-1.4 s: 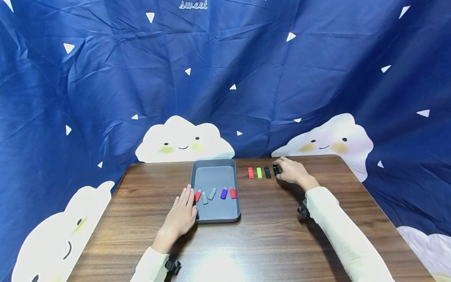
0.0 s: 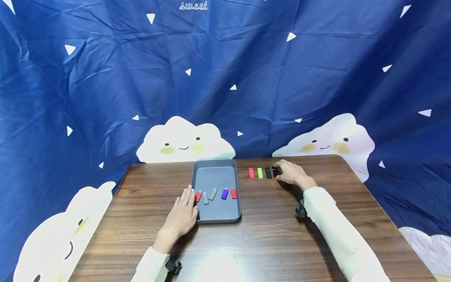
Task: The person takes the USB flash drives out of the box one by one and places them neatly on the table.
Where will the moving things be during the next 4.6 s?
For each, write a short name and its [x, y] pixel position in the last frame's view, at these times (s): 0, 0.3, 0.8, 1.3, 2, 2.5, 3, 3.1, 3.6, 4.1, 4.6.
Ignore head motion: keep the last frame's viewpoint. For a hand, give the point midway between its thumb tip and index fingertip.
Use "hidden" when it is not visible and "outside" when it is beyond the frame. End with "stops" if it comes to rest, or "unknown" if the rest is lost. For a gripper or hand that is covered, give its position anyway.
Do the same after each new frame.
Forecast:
right hand: [280, 171] [281, 172] [282, 171] [277, 168] [261, 168] [252, 170] [242, 173] [240, 174] [232, 177] [223, 178] [215, 181]

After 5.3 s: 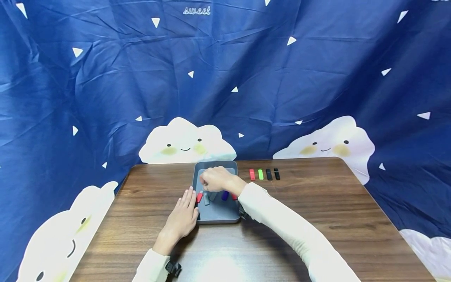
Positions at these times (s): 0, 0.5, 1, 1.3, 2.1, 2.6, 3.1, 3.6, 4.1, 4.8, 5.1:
red USB flash drive: [199, 197] [199, 197] [199, 197] [199, 197] [200, 195] [202, 194] [203, 194] [205, 192] [209, 189] [218, 186] [220, 185]
right hand: [209, 186] [207, 189] [207, 192] [207, 195] [205, 194] [207, 194] [208, 194] [209, 192] [213, 190] [221, 186] [224, 185]

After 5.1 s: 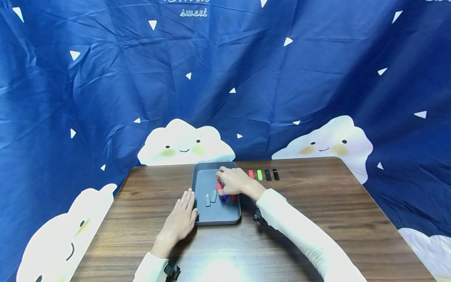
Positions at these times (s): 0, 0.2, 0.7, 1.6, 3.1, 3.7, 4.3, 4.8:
red USB flash drive: [219, 186] [222, 185] [229, 182] [235, 183] [246, 185] [251, 187] [253, 189] [254, 191]
right hand: [223, 186] [225, 184] [231, 182] [238, 183] [250, 185] [255, 186] [257, 188] [257, 190]

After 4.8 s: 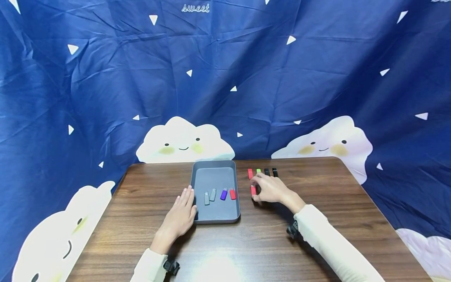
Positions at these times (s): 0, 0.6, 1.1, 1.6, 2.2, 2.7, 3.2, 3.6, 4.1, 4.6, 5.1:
right hand: [257, 189] [257, 191] [256, 193] [257, 193] [257, 188] [250, 185] [239, 181] [232, 182] [223, 184] [213, 188] [211, 193]

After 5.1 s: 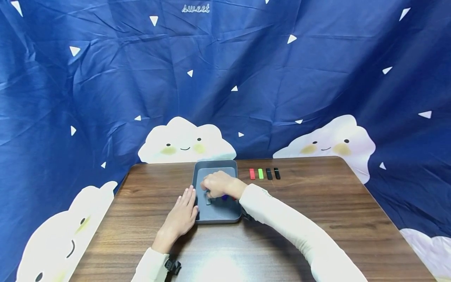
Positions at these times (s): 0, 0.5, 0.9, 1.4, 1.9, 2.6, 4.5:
gray USB flash drive: [209, 199] [208, 198] [209, 198] [209, 198] [210, 197] [214, 196] [237, 187]
right hand: [212, 193] [211, 200] [212, 199] [212, 199] [213, 197] [217, 196] [240, 186]

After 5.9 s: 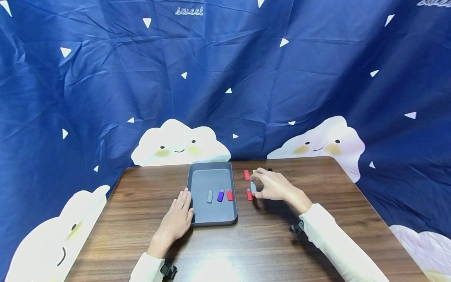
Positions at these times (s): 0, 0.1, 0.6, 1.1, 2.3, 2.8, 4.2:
gray USB flash drive: [253, 187] [254, 187] [258, 188] [259, 189] [260, 192] stops

